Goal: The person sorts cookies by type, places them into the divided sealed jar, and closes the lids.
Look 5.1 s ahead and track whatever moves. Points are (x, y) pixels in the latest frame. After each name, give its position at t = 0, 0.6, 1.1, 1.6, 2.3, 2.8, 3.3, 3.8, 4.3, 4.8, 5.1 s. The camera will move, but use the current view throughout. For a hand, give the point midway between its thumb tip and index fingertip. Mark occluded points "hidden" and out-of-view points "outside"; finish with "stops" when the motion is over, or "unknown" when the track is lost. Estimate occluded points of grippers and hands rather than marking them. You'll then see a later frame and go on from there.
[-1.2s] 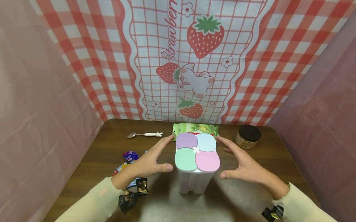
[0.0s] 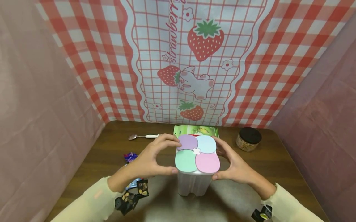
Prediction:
green flip lid of the divided jar: (186, 161) (187, 161) (187, 161) (187, 159) (192, 154) (195, 152) (194, 152) stops
left hand: (180, 157) (184, 167) (183, 167) (184, 163) (185, 148) (188, 145) (187, 144) (188, 144) (188, 144) (185, 142) (168, 139)
right hand: (211, 156) (212, 156) (211, 156) (210, 158) (210, 158) (211, 158) (217, 149) (210, 152) (202, 158) stops

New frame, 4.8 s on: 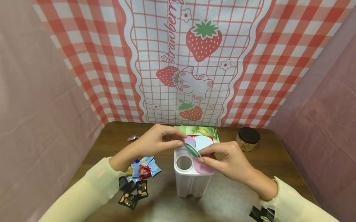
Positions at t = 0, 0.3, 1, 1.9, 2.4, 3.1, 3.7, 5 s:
purple-blue wrapped snack: (131, 157) (131, 157) (131, 157) (133, 157) (133, 157) (137, 148) (159, 142) (185, 156)
left hand: (184, 141) (167, 139) (135, 148) (131, 158) (130, 158) (134, 148) (153, 141) (187, 158)

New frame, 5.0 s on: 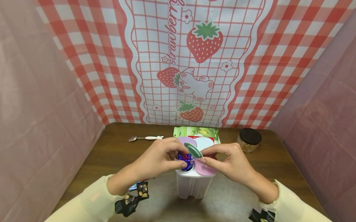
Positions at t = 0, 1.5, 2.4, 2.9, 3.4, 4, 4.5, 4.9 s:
left hand: (188, 160) (187, 165) (171, 156) (150, 163) (148, 168) (147, 173) stops

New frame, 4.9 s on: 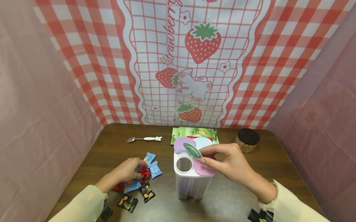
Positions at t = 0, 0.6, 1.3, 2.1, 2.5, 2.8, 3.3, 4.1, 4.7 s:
red wrapped snack: (144, 175) (145, 175) (149, 162) (169, 154) (178, 155) (184, 158) (185, 163) stops
left hand: (145, 172) (142, 174) (148, 161) (167, 153) (177, 155) (184, 160) (185, 165) (184, 169) (183, 169)

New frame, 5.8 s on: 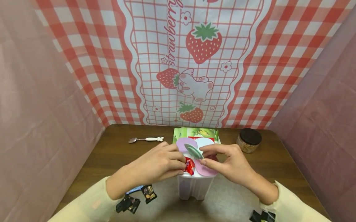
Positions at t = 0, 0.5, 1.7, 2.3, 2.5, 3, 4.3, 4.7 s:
red wrapped snack: (119, 186) (119, 186) (119, 186) (119, 186) (120, 185) (120, 185) (118, 179) (127, 169)
left hand: (185, 172) (188, 172) (152, 161) (122, 174) (122, 179) (121, 184) (119, 178) (128, 168)

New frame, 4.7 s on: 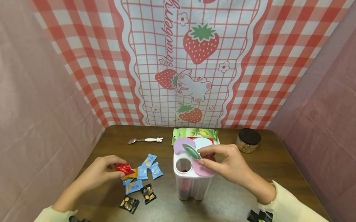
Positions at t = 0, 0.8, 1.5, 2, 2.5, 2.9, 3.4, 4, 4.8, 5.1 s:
red wrapped snack: (125, 169) (162, 157) (176, 162) (179, 162) (181, 164) (184, 166) (183, 165) (184, 167) hidden hidden
left hand: (126, 169) (164, 157) (183, 163) (183, 160) (187, 164) (187, 168) (183, 169) (183, 173) (185, 150) (189, 149)

